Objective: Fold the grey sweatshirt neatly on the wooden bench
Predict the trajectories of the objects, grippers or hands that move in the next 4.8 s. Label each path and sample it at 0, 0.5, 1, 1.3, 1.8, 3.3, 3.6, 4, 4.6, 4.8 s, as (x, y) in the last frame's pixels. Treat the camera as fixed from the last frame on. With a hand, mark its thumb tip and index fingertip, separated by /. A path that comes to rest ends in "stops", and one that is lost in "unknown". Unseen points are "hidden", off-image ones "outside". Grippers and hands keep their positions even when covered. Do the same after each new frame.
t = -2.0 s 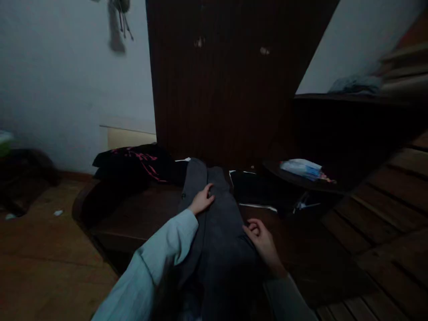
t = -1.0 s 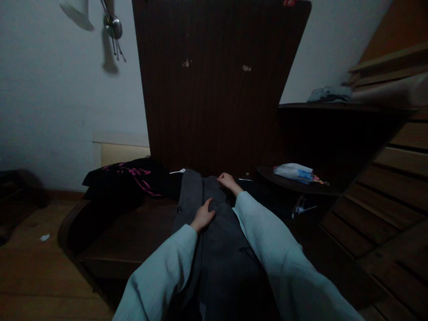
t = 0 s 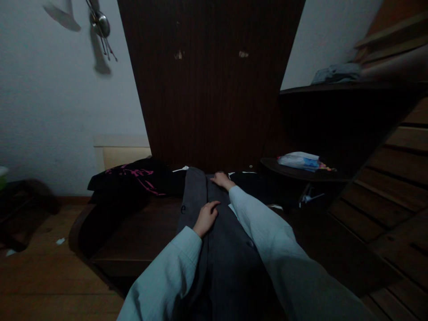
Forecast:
left hand: (215, 210)/(221, 202) (216, 213)/(222, 203) (216, 212)/(217, 201) (213, 207)/(218, 200) (207, 254)/(201, 256) (214, 262)/(214, 264) (214, 261)/(214, 265) (208, 224)/(209, 230) (209, 223)/(210, 229) (204, 220)/(207, 224)
right hand: (210, 179)/(213, 180) (221, 210)/(221, 198) (219, 210)/(220, 199) (214, 195)/(212, 198) (204, 201)/(207, 201) (211, 197)/(205, 195) (214, 197)/(208, 196) (211, 197)/(206, 194) (206, 183)/(204, 179) (204, 187)/(204, 181)

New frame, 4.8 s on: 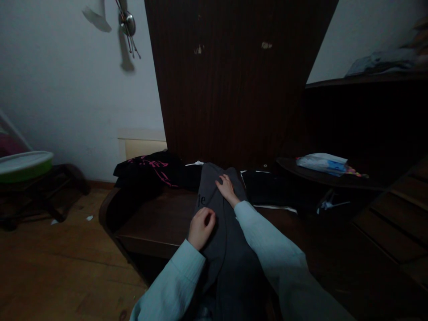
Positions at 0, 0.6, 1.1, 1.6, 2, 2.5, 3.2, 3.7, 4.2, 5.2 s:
left hand: (213, 213)/(215, 217) (224, 235)/(224, 240) (220, 233)/(218, 239) (221, 235)/(218, 240) (221, 232)/(218, 238) (221, 233)/(220, 240) (223, 234)/(220, 241) (233, 240)/(236, 225) (222, 238)/(223, 218) (211, 196)/(216, 188)
right hand: (215, 182)/(216, 177) (216, 183)/(216, 177) (226, 181)/(229, 176) (230, 180)/(227, 180) (224, 192)/(222, 189) (228, 264)/(223, 251) (228, 268)/(223, 261) (240, 250)/(234, 232) (256, 231)/(251, 226) (233, 203)/(232, 194)

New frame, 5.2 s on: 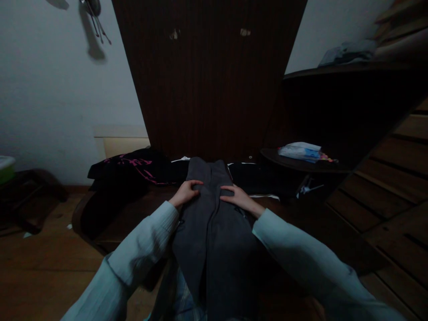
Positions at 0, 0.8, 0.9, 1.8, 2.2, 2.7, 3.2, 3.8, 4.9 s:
grey sweatshirt: (213, 225) (213, 217) (212, 216) (206, 203) (208, 209) (209, 212) stops
left hand: (198, 192)/(203, 184) (191, 186)/(191, 187) unknown
right hand: (220, 197)/(219, 188) (228, 202)/(226, 190) (228, 208)/(226, 200) (247, 229)/(233, 221) (246, 234)/(240, 232) (258, 241)/(256, 238) (262, 244)/(252, 237) (263, 246)/(253, 242) (227, 189)/(228, 186)

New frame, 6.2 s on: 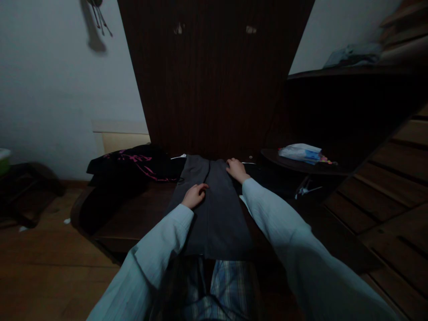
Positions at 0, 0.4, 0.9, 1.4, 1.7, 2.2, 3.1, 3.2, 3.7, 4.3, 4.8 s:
left hand: (202, 193)/(209, 188) (203, 193)/(209, 188) (203, 193)/(209, 188) (203, 193)/(209, 189) (202, 193)/(209, 189) (203, 195)/(209, 189) (201, 208)/(200, 211) (201, 217)/(202, 217) (170, 257)/(177, 243) (184, 259)/(194, 247) (192, 258)/(198, 248)
right hand: (228, 168)/(227, 165) (227, 167)/(229, 163) (229, 167)/(228, 167) (230, 165)/(229, 166) (232, 164)/(231, 165) (213, 188)/(209, 182) (201, 199)/(205, 208) (199, 203)/(203, 208) (199, 204)/(201, 206) (200, 204)/(206, 201) (200, 204)/(206, 201)

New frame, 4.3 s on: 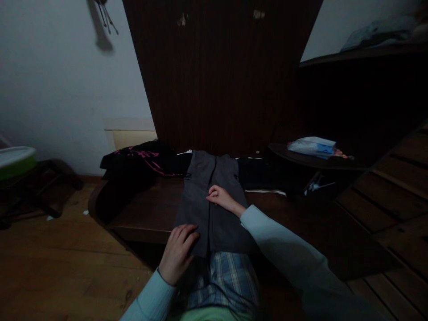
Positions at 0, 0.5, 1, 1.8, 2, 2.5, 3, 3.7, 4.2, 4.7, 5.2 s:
left hand: (191, 248)/(200, 238) (198, 248)/(204, 239) (174, 248)/(183, 235) (184, 247)/(195, 228) (185, 245)/(196, 226) (183, 246)/(195, 226) (195, 249)/(206, 225) (199, 249)/(215, 227) (198, 248)/(213, 222) (207, 248)/(220, 228) (206, 246)/(221, 228)
right hand: (205, 198)/(211, 195) (206, 198)/(211, 195) (205, 204)/(211, 198) (244, 256)/(239, 230) (253, 256)/(243, 240) (260, 248)/(247, 237) (248, 250)/(236, 239) (233, 242)/(226, 226) (233, 239)/(226, 226) (248, 240)/(239, 223) (257, 252)/(247, 233)

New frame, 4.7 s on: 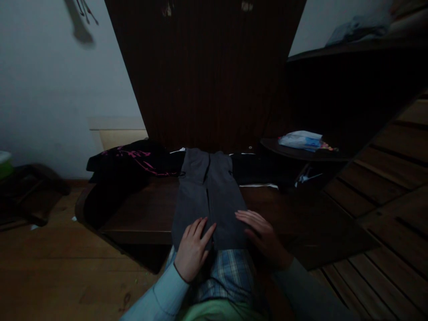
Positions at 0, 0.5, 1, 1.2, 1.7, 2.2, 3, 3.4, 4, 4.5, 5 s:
grey sweatshirt: (209, 200) (210, 199) (210, 201) (211, 204) (211, 205) (209, 204) (211, 205) (211, 206) (212, 206) (211, 217) (210, 207)
left hand: (204, 245)/(216, 224) (203, 243)/(217, 224) (205, 250)/(217, 229) (206, 257)/(218, 234) (211, 256)/(219, 234) (176, 242)/(179, 244) (181, 237)/(184, 234) (183, 238)/(171, 249) (187, 240)/(190, 238) (186, 271)/(187, 260) (191, 231)/(190, 229)
right hand: (243, 234)/(234, 218) (252, 245)/(243, 227) (229, 196)/(226, 195) (209, 178)/(208, 182) (210, 170)/(209, 172) (196, 199)/(195, 187) (199, 207)/(196, 193) (209, 228)/(201, 214) (221, 248)/(213, 248) (234, 222)/(229, 215) (220, 228)/(214, 210)

